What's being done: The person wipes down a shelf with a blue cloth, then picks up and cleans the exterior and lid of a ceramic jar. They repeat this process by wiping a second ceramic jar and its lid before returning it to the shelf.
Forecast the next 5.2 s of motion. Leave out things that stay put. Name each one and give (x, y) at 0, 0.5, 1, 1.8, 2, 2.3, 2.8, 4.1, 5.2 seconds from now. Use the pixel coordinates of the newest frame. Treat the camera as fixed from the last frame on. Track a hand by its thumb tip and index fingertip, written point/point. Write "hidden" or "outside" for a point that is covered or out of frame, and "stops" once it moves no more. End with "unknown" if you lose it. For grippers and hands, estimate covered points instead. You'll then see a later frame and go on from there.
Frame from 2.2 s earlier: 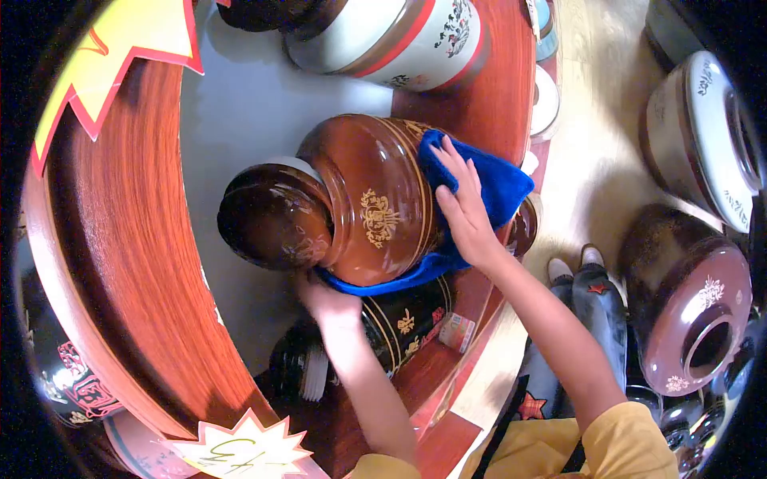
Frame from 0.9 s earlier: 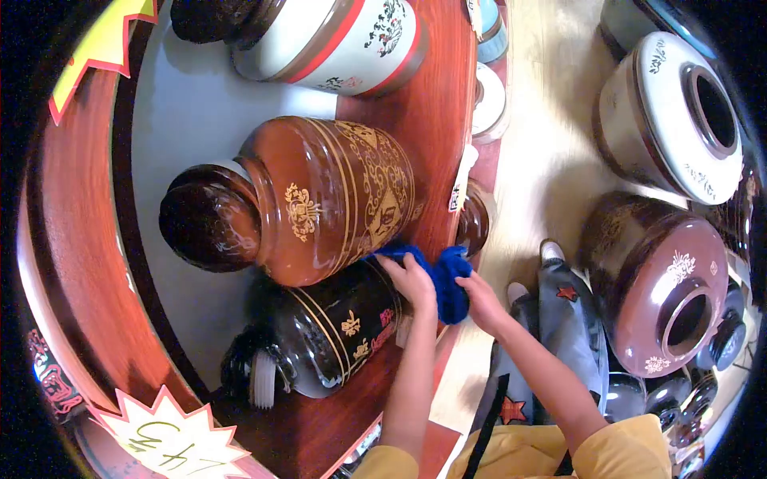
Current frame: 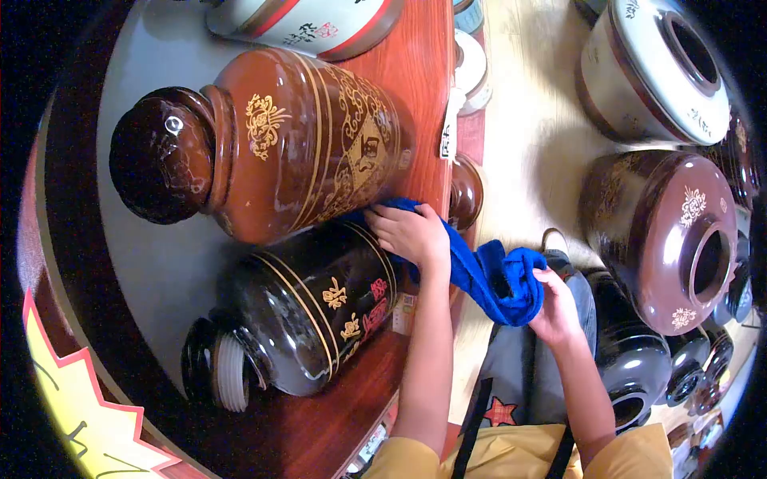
blue cloth: (482, 273) (494, 267) (498, 276) (506, 299) (480, 322) (470, 350) (517, 469) (432, 386) (407, 367)
left hand: (414, 211)/(372, 209) (446, 242)/(435, 217) (418, 210)/(382, 209) (386, 300)/(393, 285) (332, 342)/(349, 323) (361, 398)/(377, 389) outside (368, 469)/(365, 453) (363, 416)/(351, 429)
right hand: (537, 272)/(521, 257) (576, 281)/(561, 266) (555, 276)/(538, 261) (583, 303)/(575, 268) (527, 340)/(564, 267) (568, 296)/(567, 280) (660, 264)/(651, 252) (464, 330)/(457, 317) (390, 357)/(398, 348)

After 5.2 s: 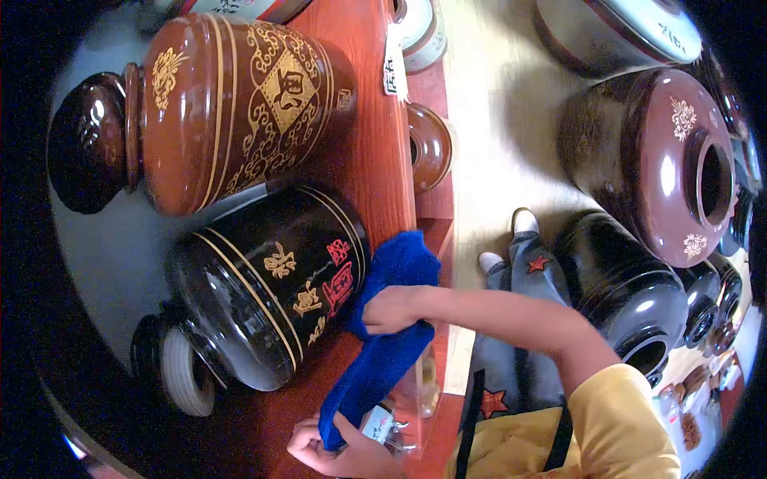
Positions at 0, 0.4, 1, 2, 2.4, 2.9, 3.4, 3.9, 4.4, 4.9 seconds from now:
blue cloth: (389, 341) (398, 331) (369, 287) (327, 287) (277, 249) (288, 293) (219, 269) (239, 271) (293, 322) (277, 335)
left hand: (339, 408)/(325, 426) (348, 393)/(335, 408) (302, 446)/(296, 452) (319, 445)/(283, 462) (299, 444)/(269, 436) (274, 459)/(273, 456) (240, 430)/(237, 421) (282, 392)/(277, 384) (295, 382)/(297, 353) (240, 425)/(228, 397)
right hand: (372, 334)/(381, 322) (392, 311)/(399, 304) (377, 211)/(374, 207) (305, 349)/(274, 327) (235, 312)/(206, 279) (291, 326)/(249, 296) (198, 318)/(168, 279) (215, 342)/(196, 310) (290, 410)/(262, 382) (272, 406)/(249, 382)

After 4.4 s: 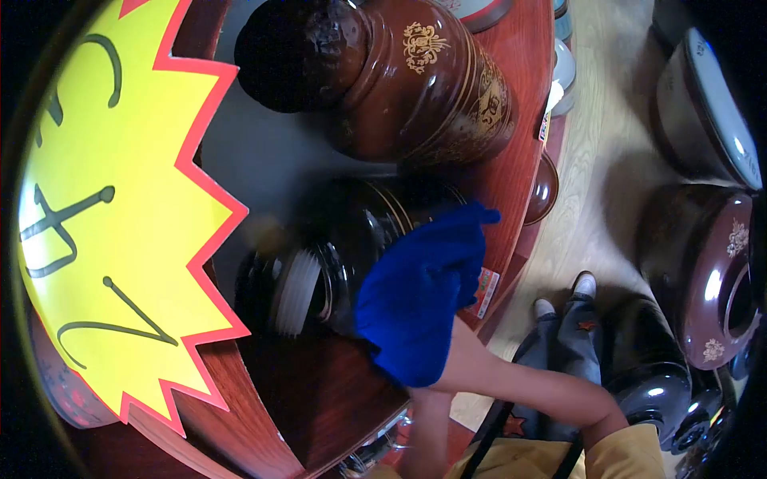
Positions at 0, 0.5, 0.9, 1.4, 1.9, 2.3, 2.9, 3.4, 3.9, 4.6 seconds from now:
blue cloth: (419, 287) (407, 292) (396, 276) (429, 293) (393, 248) (393, 260) (415, 252) (461, 269) (400, 276) (374, 254)
left hand: (388, 339)/(397, 316) (317, 361)/(318, 332) (345, 327)/(351, 313) (396, 329)/(370, 311) (370, 332)/(358, 321) (382, 332)/(360, 325) (393, 329)/(357, 330) (460, 313)/(440, 307) (348, 389)/(328, 378) (366, 328)/(351, 320)
right hand: (393, 359)/(382, 327) (380, 350)/(370, 323) (382, 322)/(370, 286) (442, 301)/(437, 267) (369, 301)/(362, 269) (367, 338)/(352, 293) (410, 268)/(398, 241) (464, 267)/(459, 246) (382, 321)/(367, 288) (359, 257)/(347, 218)

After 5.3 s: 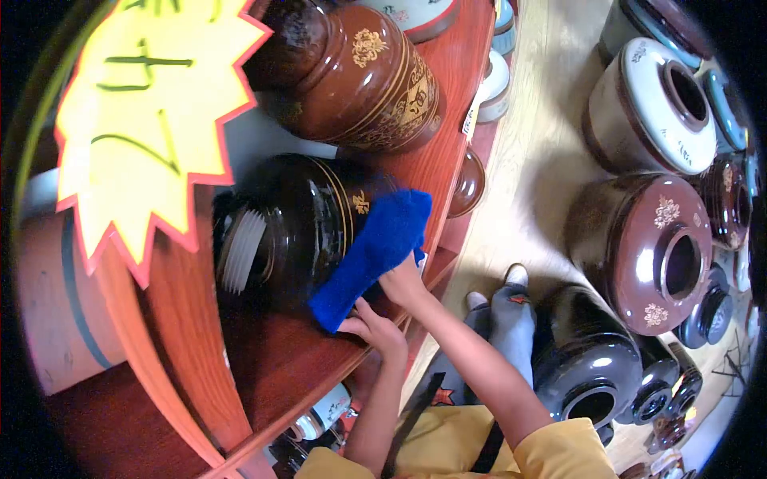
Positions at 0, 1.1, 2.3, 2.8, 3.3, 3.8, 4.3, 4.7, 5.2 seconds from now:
blue cloth: (374, 251) (393, 274) (359, 265) (371, 341) (479, 184) (387, 237) (327, 257) (347, 258) (367, 238)
left hand: (355, 298)/(330, 300) (323, 362)/(293, 373) (344, 347)/(331, 343) (462, 295)/(435, 301) (505, 319)/(478, 305) (404, 285)/(377, 276) (288, 302)/(281, 310) (304, 285)/(310, 305) (352, 239)/(346, 245)
right hand: (369, 257)/(364, 235) (398, 328)/(434, 315) (384, 212)/(365, 207) (340, 442)/(298, 416) (494, 133)/(480, 165) (275, 140)/(277, 162) (214, 164)/(222, 163) (270, 179)/(267, 165) (385, 208)/(334, 208)

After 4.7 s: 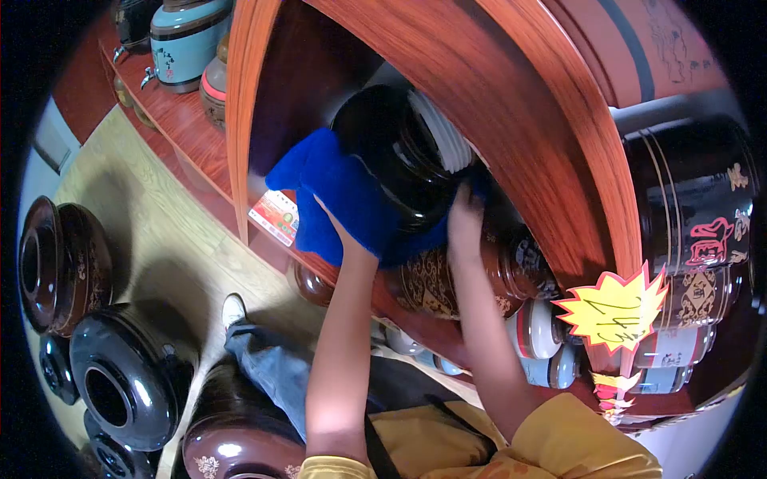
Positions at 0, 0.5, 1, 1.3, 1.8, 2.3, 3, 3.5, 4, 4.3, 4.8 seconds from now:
blue cloth: (354, 206) (372, 245) (395, 244) (365, 182) (349, 205) (327, 224) (337, 278) (349, 232) (370, 181) (362, 168) (352, 192)
left hand: (369, 166)/(338, 149) (370, 222)/(363, 208) (401, 222)/(389, 201) (400, 175)/(376, 142) (354, 188)/(317, 173) (337, 212)/(326, 195) (351, 255)/(327, 231) (366, 231)/(342, 190) (410, 195)/(382, 141) (383, 161)/(358, 125) (365, 165)/(359, 141)
right hand: (458, 182)/(464, 178) (399, 282)/(423, 245) (542, 208)/(514, 190) (499, 149)/(480, 138) (477, 165)/(457, 157) (437, 216)/(412, 190) (419, 261)/(383, 251) (553, 191)/(528, 168) (523, 136)/(497, 121) (499, 128)/(475, 117) (472, 197)/(453, 180)

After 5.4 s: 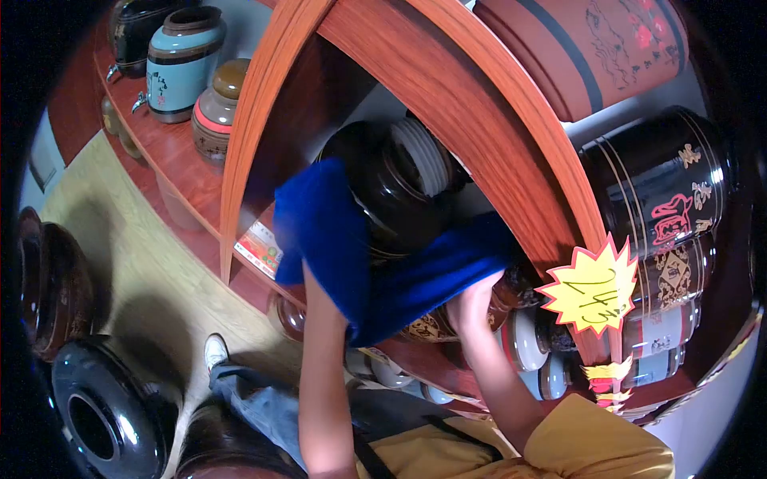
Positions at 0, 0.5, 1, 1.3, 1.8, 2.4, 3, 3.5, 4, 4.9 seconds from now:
blue cloth: (350, 257) (360, 189) (351, 188) (363, 195) (364, 203) (359, 210) (363, 205) (359, 213) (359, 209) (359, 183)
left hand: (375, 197)/(367, 173) (427, 171)/(415, 142) (421, 167)/(412, 137) (397, 168)/(392, 142) (366, 168)/(369, 162) (384, 142)/(393, 134) (390, 139)/(391, 136) (377, 154)/(374, 155) (368, 154)/(368, 141) (429, 190)/(424, 160)
right hand: (496, 256)/(470, 238) (485, 168)/(475, 158) (438, 188)/(454, 167) (429, 172)/(452, 146) (423, 193)/(449, 164) (436, 207)/(448, 185) (491, 177)/(496, 165) (486, 171)/(491, 159) (492, 187)/(499, 169) (436, 181)/(445, 155)

